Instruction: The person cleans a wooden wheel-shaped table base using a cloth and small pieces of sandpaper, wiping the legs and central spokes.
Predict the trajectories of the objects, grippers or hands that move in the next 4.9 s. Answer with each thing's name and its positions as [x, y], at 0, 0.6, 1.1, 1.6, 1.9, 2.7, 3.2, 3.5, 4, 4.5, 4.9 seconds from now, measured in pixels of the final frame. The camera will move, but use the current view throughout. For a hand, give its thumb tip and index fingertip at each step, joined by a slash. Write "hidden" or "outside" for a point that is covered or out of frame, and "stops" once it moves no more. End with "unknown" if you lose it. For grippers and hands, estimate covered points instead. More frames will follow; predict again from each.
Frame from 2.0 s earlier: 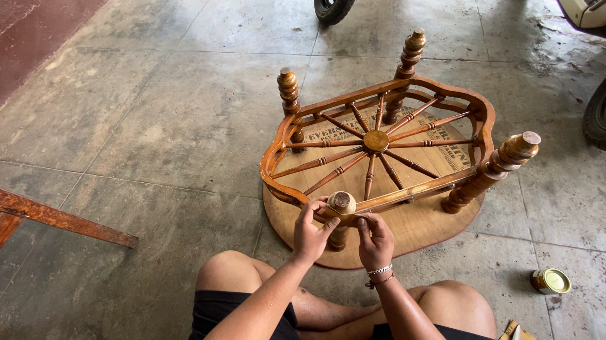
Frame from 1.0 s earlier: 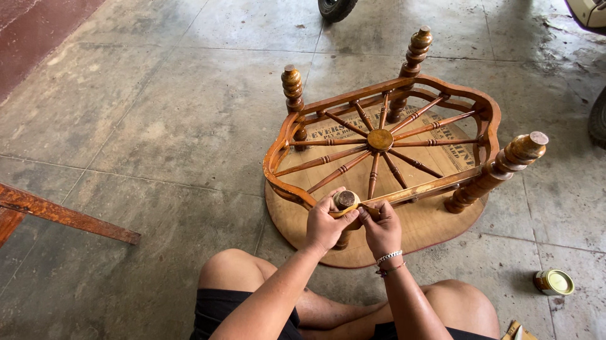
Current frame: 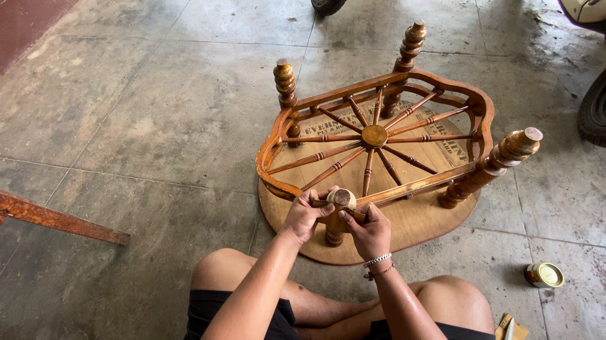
small yellow-brown sandpaper piece: [339, 211] [341, 213] [336, 209] [344, 210] [348, 214] [354, 201] [353, 203] [356, 193] [355, 197] [349, 208] [349, 209]
left hand: [330, 202]/[318, 203] [342, 211]/[336, 210] [330, 208]/[333, 190] [322, 182]/[344, 190] [327, 186]/[347, 196] [324, 184]/[345, 194] stops
right hand: [343, 213]/[356, 219] [358, 205]/[368, 202] [333, 201]/[356, 186] [332, 209]/[356, 190] [345, 211]/[354, 197] [359, 194]/[359, 193] [358, 194]/[359, 195] [359, 186]/[362, 188] [359, 189]/[363, 191] [356, 195]/[359, 197] [356, 200]/[361, 201]

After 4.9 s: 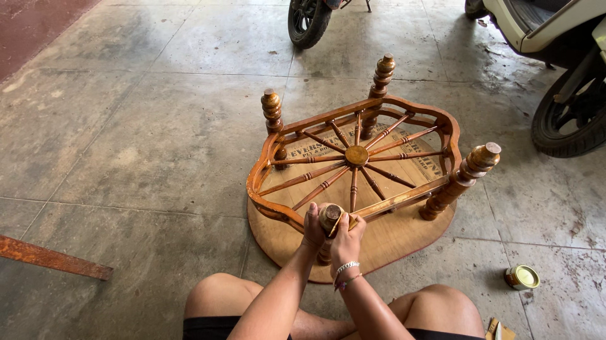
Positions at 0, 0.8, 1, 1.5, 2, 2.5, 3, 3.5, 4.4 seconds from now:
small yellow-brown sandpaper piece: [340, 224] [338, 224] [350, 205] [345, 221] [339, 226] [343, 243] [331, 251] [337, 245] [335, 222]
left hand: [313, 203]/[334, 209] [315, 204]/[335, 210] [316, 205]/[334, 210] [318, 203]/[336, 208] [318, 204]/[336, 209] [316, 204]/[336, 208] [328, 251]/[330, 250] [333, 238]/[328, 233] [326, 216]/[321, 217]
right hand: [346, 215]/[351, 216] [346, 215]/[350, 217] [347, 201]/[355, 202] [348, 210]/[349, 212] [347, 215]/[350, 218] [340, 234]/[356, 233] [333, 261]/[338, 257] [333, 262]/[336, 256] [335, 231]/[344, 240]

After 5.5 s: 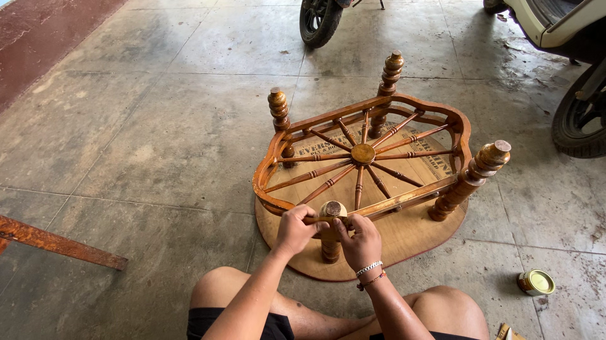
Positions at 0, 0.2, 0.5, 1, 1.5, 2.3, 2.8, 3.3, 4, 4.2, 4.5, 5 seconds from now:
small yellow-brown sandpaper piece: [328, 223] [326, 223] [327, 227] [338, 228] [330, 228] [327, 227] [342, 224] [335, 222] [327, 226] [336, 224] [327, 230] [335, 225]
left hand: [327, 224]/[315, 220] [326, 215]/[316, 213] [330, 217]/[322, 204] [349, 219]/[344, 203] [334, 224]/[344, 203] [332, 221]/[344, 201] [350, 213]/[343, 206] [341, 217]/[338, 201] [329, 220]/[337, 203] [342, 221]/[339, 203] [336, 223]/[340, 204] [341, 218]/[339, 200]
right hand: [335, 220]/[347, 227] [331, 221]/[348, 230] [335, 219]/[349, 205] [350, 217]/[352, 214] [338, 223]/[345, 225] [335, 224]/[341, 224] [352, 211]/[354, 209] [344, 213]/[347, 210] [334, 221]/[340, 217] [344, 215]/[347, 211] [341, 219]/[346, 220] [345, 219]/[349, 220]

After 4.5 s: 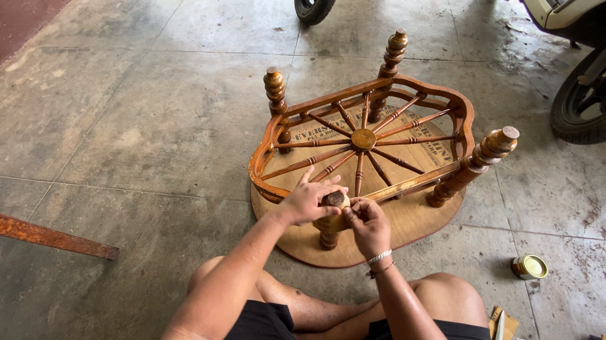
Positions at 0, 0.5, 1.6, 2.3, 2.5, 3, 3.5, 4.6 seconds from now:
small yellow-brown sandpaper piece: [332, 221] [340, 216] [344, 208] [314, 216] [320, 218] [325, 197] [340, 191] [328, 197]
left hand: [342, 214]/[346, 194] [347, 210]/[344, 190] [349, 208]/[341, 189] [305, 202]/[298, 200] [323, 236]/[309, 206] [322, 206]/[328, 191] [352, 185]/[355, 205] [329, 213]/[328, 192]
right hand: [346, 210]/[352, 211] [350, 210]/[354, 210] [353, 195]/[356, 199] [335, 230]/[337, 223] [336, 233]/[337, 224] [340, 234]/[348, 208] [323, 227]/[335, 214] [329, 227]/[334, 211]

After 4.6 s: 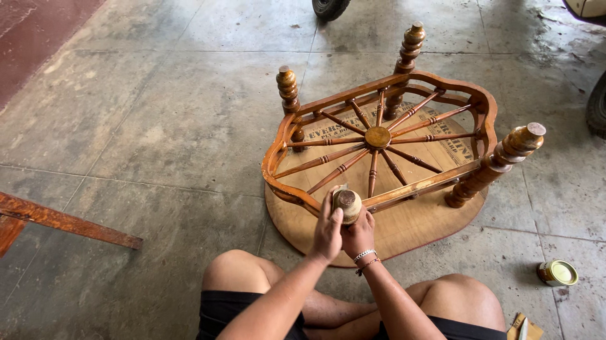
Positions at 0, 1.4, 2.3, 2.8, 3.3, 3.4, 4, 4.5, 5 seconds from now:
small yellow-brown sandpaper piece: [337, 192] [340, 216] [342, 220] [343, 218] [342, 217] [343, 217] [351, 210] [348, 214] [344, 214]
left hand: [337, 208]/[338, 187] [337, 215]/[328, 208] [345, 217]/[335, 215] [329, 212]/[322, 211] [327, 202]/[321, 205] [327, 200]/[319, 202] [334, 215]/[327, 213] [332, 211]/[325, 210] [327, 206]/[321, 205]
right hand: [340, 222]/[346, 206] [343, 219]/[355, 216] [353, 217]/[361, 216] [346, 219]/[355, 216] [342, 221]/[356, 221] [341, 220]/[354, 218] [353, 212]/[363, 209] [354, 215]/[363, 213] [351, 218]/[360, 211]

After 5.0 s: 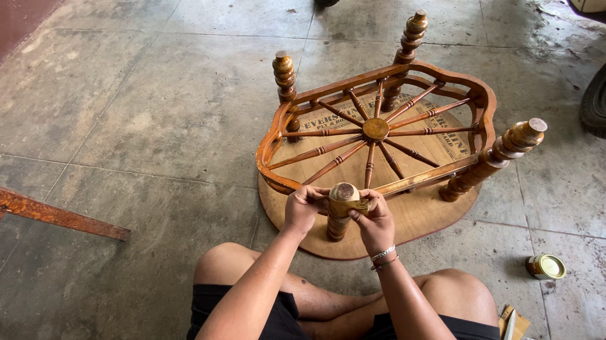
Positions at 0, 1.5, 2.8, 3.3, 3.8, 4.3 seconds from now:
small yellow-brown sandpaper piece: [346, 207] [352, 190] [338, 208] [341, 210] [307, 200] [331, 195]
left hand: [328, 198]/[322, 198] [307, 196]/[339, 178] [323, 210]/[329, 200] [332, 211]/[331, 199] [292, 193]/[292, 178] [316, 184]/[318, 175]
right hand: [352, 211]/[361, 204] [360, 207]/[361, 187] [352, 226]/[337, 204] [352, 225]/[335, 205] [341, 215]/[351, 187] [356, 185]/[342, 172]

